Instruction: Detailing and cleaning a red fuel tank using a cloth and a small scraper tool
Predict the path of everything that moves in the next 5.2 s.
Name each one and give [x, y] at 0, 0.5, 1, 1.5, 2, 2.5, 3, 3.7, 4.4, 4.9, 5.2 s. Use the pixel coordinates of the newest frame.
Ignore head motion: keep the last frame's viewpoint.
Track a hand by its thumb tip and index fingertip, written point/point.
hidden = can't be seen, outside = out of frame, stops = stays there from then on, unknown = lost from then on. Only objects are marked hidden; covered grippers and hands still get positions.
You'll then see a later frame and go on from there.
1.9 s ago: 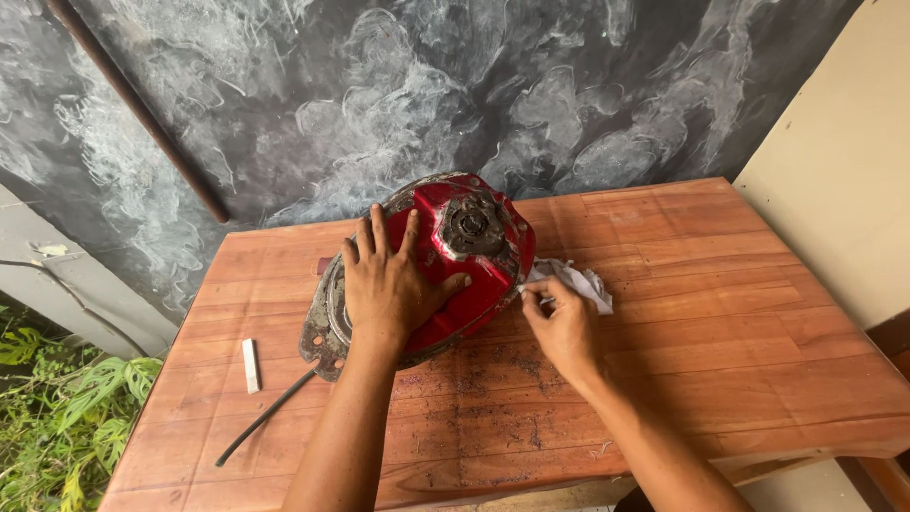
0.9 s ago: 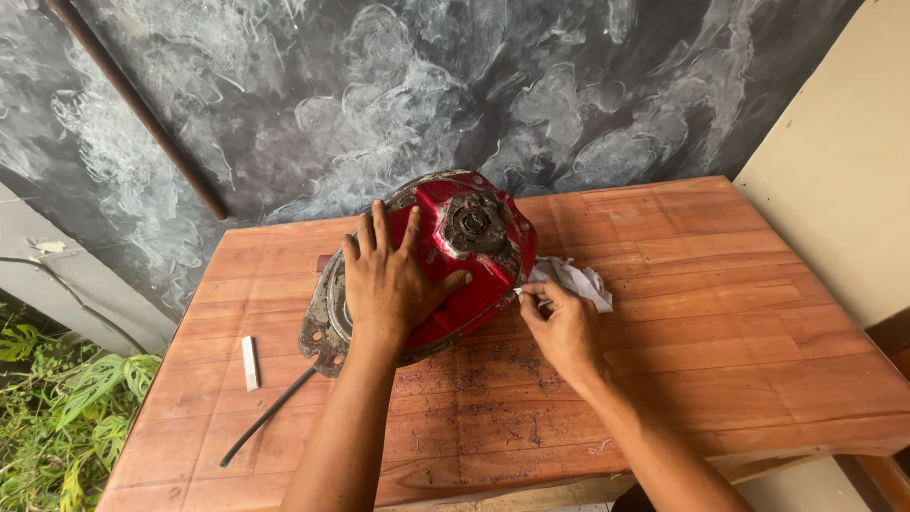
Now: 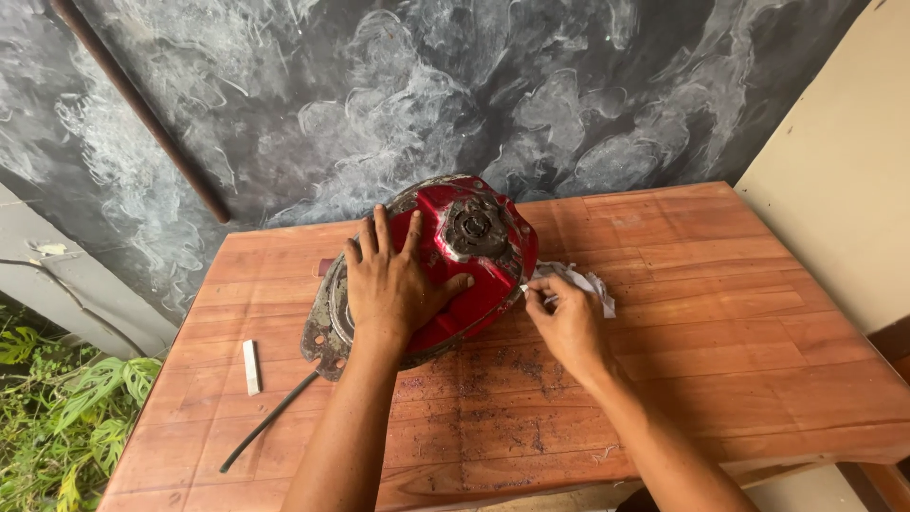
orange and black utility knife: [545, 299] [540, 302] [540, 304] [540, 300] [545, 299] [540, 297] [537, 303] [533, 312] [530, 349] [518, 362] [517, 358]
right hand: [530, 302]/[527, 292] [529, 306]/[525, 296] [529, 307]/[525, 298] [529, 306]/[526, 295] [531, 301]/[531, 291] [526, 297]/[526, 290] [522, 304]/[523, 294] [521, 305]/[522, 298] [519, 304]/[520, 296] [500, 321]/[499, 313] [506, 315]/[504, 307]

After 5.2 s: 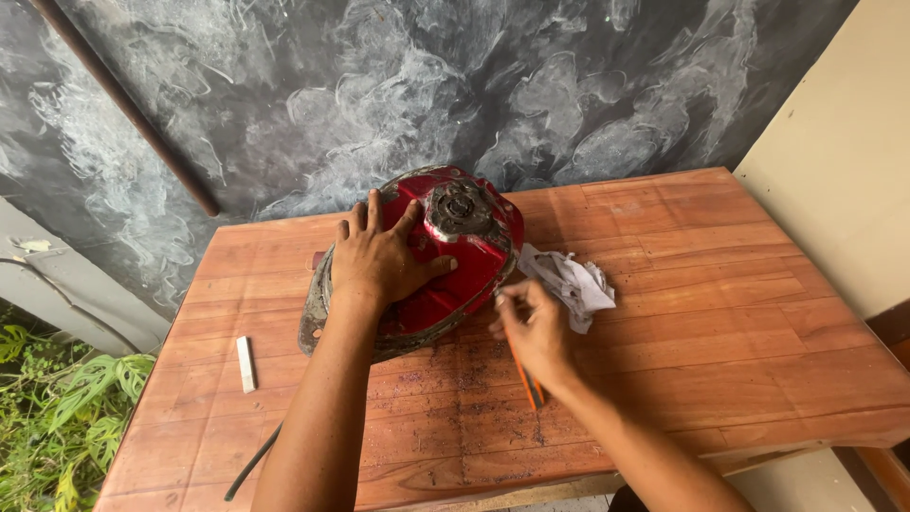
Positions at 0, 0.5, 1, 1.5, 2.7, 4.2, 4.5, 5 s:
orange and black utility knife: [516, 350] [527, 338] [526, 305] [531, 298] [535, 287] [531, 293] [529, 298] [527, 300]
right hand: [504, 306]/[502, 298] [507, 300]/[507, 293] [515, 305]/[512, 296] [519, 301]/[517, 294] [520, 288]/[519, 281] [514, 292]/[515, 285] [514, 299]/[515, 294] [510, 298]/[511, 292]

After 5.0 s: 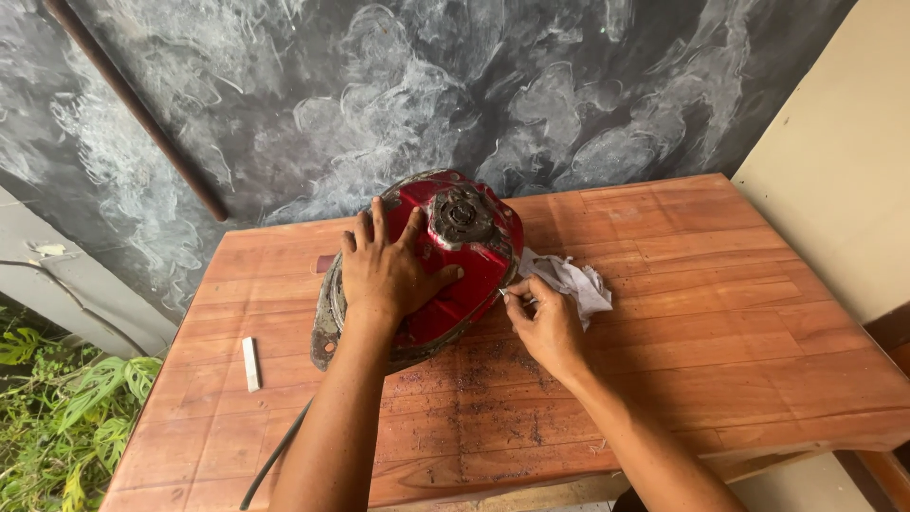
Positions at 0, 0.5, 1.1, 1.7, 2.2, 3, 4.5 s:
orange and black utility knife: [526, 303] [529, 297] [508, 317] [532, 292] [527, 296] [528, 299] [530, 290]
right hand: [509, 301]/[510, 295] [516, 299]/[516, 293] [493, 319]/[489, 311] [519, 293]/[518, 285] [514, 296]/[512, 291] [514, 303]/[514, 299] [515, 297]/[513, 290]

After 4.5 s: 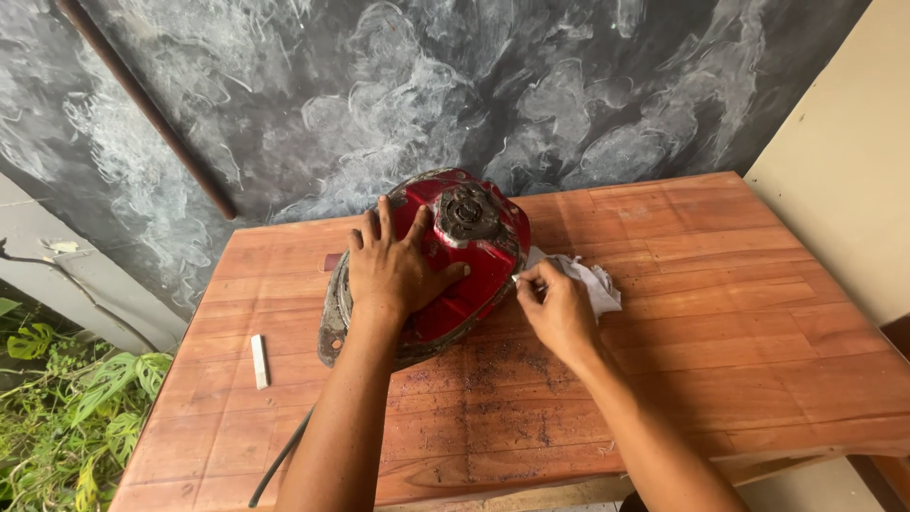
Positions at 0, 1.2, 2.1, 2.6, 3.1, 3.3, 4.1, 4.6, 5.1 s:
orange and black utility knife: [537, 289] [526, 304] [524, 307] [528, 301] [554, 291] [573, 298] [569, 294] [569, 309] [558, 299]
left hand: [473, 267]/[422, 208] [472, 265]/[421, 210] [472, 265]/[421, 208] [474, 266]/[422, 209] [458, 293]/[454, 233] [467, 292]/[458, 238] [452, 274]/[454, 242] stops
right hand: [523, 296]/[520, 289] [514, 305]/[510, 299] [511, 307]/[505, 302] [514, 303]/[512, 298] [556, 305]/[539, 279] [559, 306]/[538, 286] [530, 318]/[519, 319] [530, 325]/[505, 321] [526, 312]/[510, 307]

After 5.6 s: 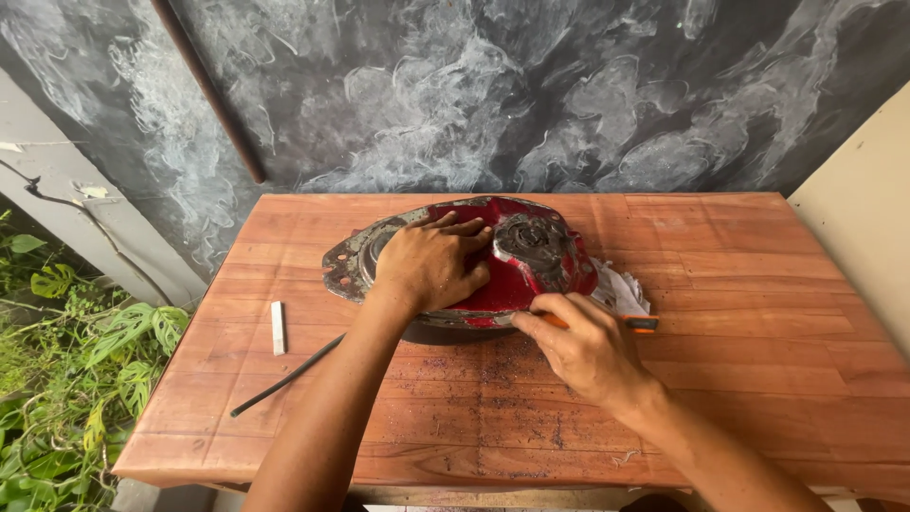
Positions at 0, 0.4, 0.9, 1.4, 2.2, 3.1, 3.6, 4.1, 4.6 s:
orange and black utility knife: [583, 323] [587, 311] [588, 306] [584, 313] [564, 301] [574, 289] [570, 299] stops
left hand: [493, 262]/[494, 231] [493, 260]/[494, 229] [489, 261]/[487, 235] [471, 262]/[457, 236] stops

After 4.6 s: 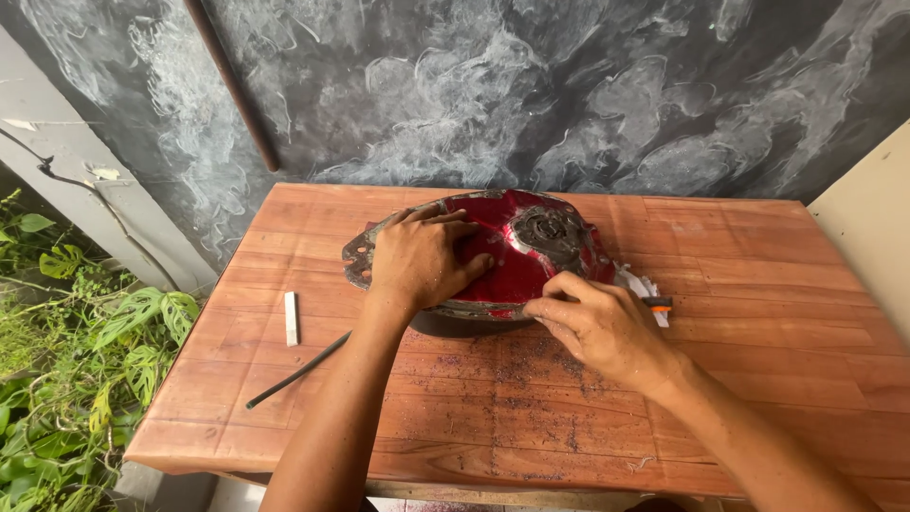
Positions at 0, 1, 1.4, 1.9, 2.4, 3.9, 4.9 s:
orange and black utility knife: [596, 306] [599, 307] [582, 306] [592, 298] [591, 306] [595, 314] [577, 312]

